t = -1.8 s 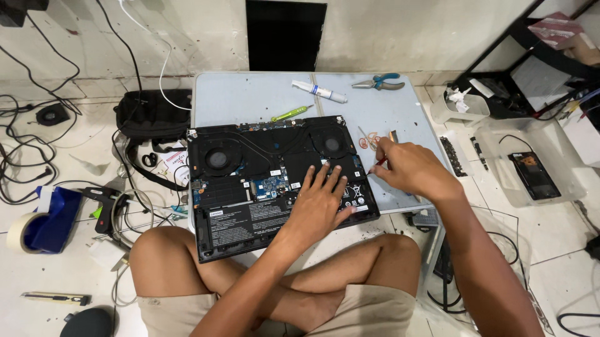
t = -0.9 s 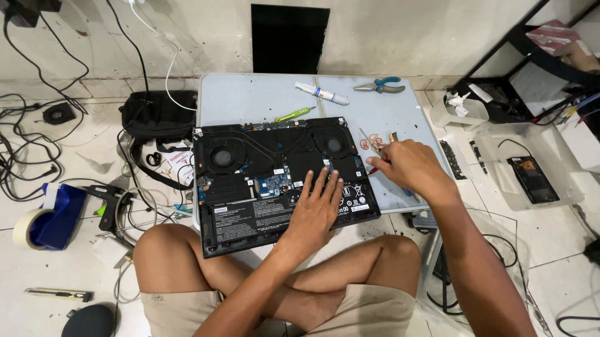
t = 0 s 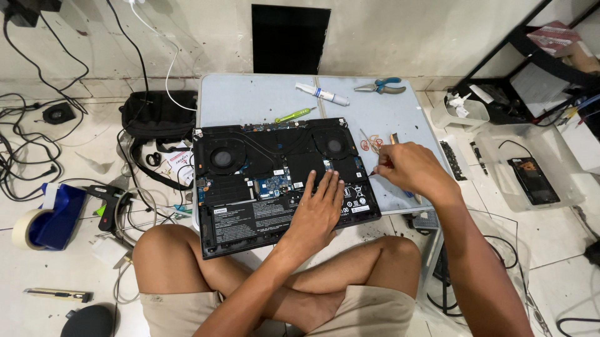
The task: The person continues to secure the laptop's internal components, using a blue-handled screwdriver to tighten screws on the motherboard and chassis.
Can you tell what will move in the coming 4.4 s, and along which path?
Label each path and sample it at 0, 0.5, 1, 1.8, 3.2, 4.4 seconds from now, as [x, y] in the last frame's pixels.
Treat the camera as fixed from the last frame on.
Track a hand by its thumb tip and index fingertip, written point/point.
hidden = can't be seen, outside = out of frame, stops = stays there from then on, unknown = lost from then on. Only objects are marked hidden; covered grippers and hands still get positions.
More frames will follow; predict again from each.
red precision screwdriver: [377, 169] [377, 167] [404, 169] [386, 176] [361, 197] [364, 190]
left hand: [332, 240]/[343, 191] [334, 241]/[343, 189] [269, 117]/[274, 113] [313, 136]/[315, 133] [332, 184]/[333, 179] [345, 197]/[317, 157]
right hand: [381, 175]/[383, 171] [384, 175]/[387, 171] [400, 171]/[404, 169] [387, 177]/[386, 178] [363, 202]/[363, 193] [359, 197]/[359, 194]

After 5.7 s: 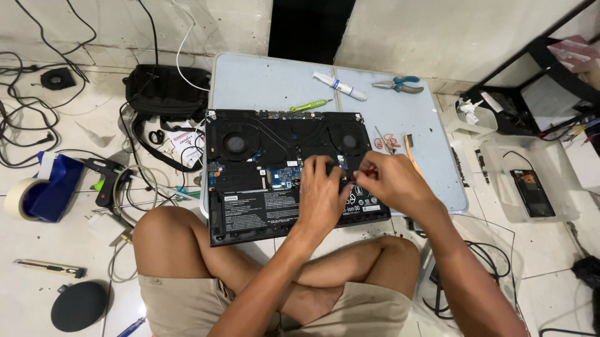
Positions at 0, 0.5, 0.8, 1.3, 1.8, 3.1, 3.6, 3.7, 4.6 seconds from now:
left hand: [349, 193]/[341, 183] [344, 190]/[341, 186] [344, 192]/[340, 187] [347, 215]/[337, 192] [341, 239]/[340, 191] [338, 237]/[339, 200] stops

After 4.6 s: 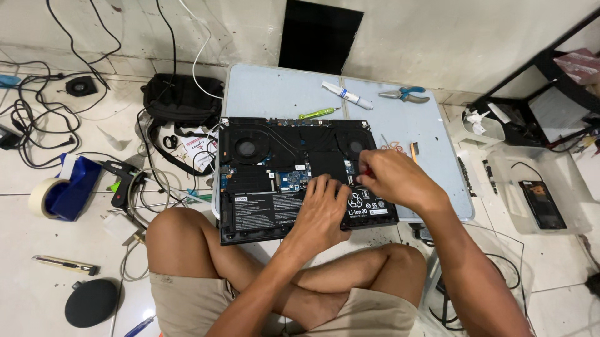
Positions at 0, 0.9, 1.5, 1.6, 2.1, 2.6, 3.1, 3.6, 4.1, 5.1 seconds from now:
red precision screwdriver: [367, 172] [405, 174] [451, 192] [452, 194] [442, 212] [375, 246] [357, 266] [344, 277] [322, 268] [280, 233]
left hand: [344, 238]/[347, 203] [304, 127]/[307, 125] [289, 111]/[292, 107] [291, 112]/[294, 106] [335, 117]/[328, 119] [351, 232]/[353, 228] [325, 255]/[327, 252] [309, 271]/[310, 269] [284, 262]/[285, 259] [267, 249]/[209, 220]
right hand: [364, 185]/[365, 179] [398, 180]/[406, 175] [448, 194]/[454, 197] [448, 195]/[455, 198] [434, 215]/[440, 212] [374, 250]/[376, 249] [360, 272]/[361, 270] [344, 285]/[349, 277] [322, 274]/[323, 272] [281, 241]/[279, 234]

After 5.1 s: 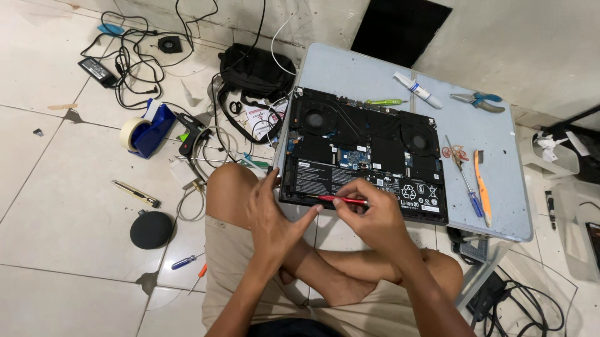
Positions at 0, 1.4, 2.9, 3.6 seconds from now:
red precision screwdriver: [339, 199] [310, 187] stops
right hand: [338, 207]/[338, 200] [312, 189]/[325, 192] [316, 197]/[314, 188] [315, 197]/[313, 190]

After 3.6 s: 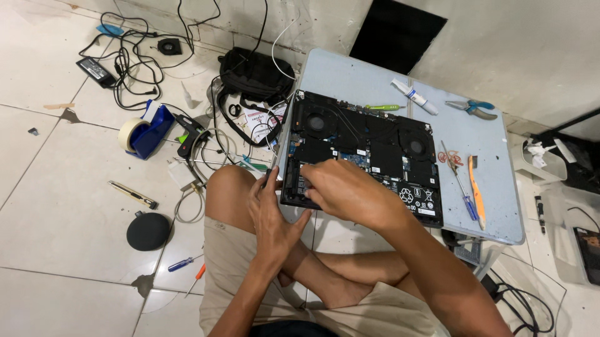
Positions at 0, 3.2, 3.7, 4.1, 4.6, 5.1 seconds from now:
red precision screwdriver: [313, 188] [465, 162] stops
left hand: [310, 216]/[275, 174] [443, 196]/[443, 174] [425, 152]/[410, 182] [437, 251]/[447, 216] [446, 176]/[459, 154] [473, 263]/[495, 248]
right hand: [315, 198]/[313, 191] [421, 220]/[431, 180] [426, 209]/[436, 167] [494, 206]/[474, 154] [459, 238]/[438, 196] [425, 281]/[413, 226]

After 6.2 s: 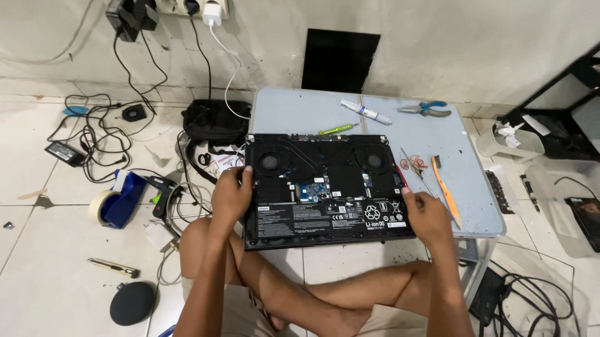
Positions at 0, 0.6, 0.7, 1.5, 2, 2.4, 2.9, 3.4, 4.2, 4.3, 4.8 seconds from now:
black laptop with exposed internals: [327, 189] [326, 189] [325, 189] [344, 140] [345, 131] [343, 126] [338, 145] [340, 144] stops
orange toothbrush: [446, 192] [446, 192] [446, 192] [446, 192] [446, 192] [446, 192] [446, 192] [446, 192] [450, 183] [473, 175] [392, 183]
left hand: [249, 172]/[247, 177] [245, 165]/[250, 175] [244, 165]/[250, 175] [239, 123]/[251, 114] [237, 113]/[249, 104] [218, 113]/[232, 99] [224, 127]/[237, 117] [228, 87]/[246, 78] [235, 77]/[250, 84] stops
right hand: [403, 197]/[409, 208] [407, 187]/[410, 206] [410, 187]/[411, 206] [447, 177]/[434, 157] [450, 167]/[435, 150] [458, 168]/[451, 149] [432, 184]/[427, 163] [431, 182]/[421, 168] [454, 193]/[456, 194] [474, 192]/[470, 191] [400, 195]/[401, 182]

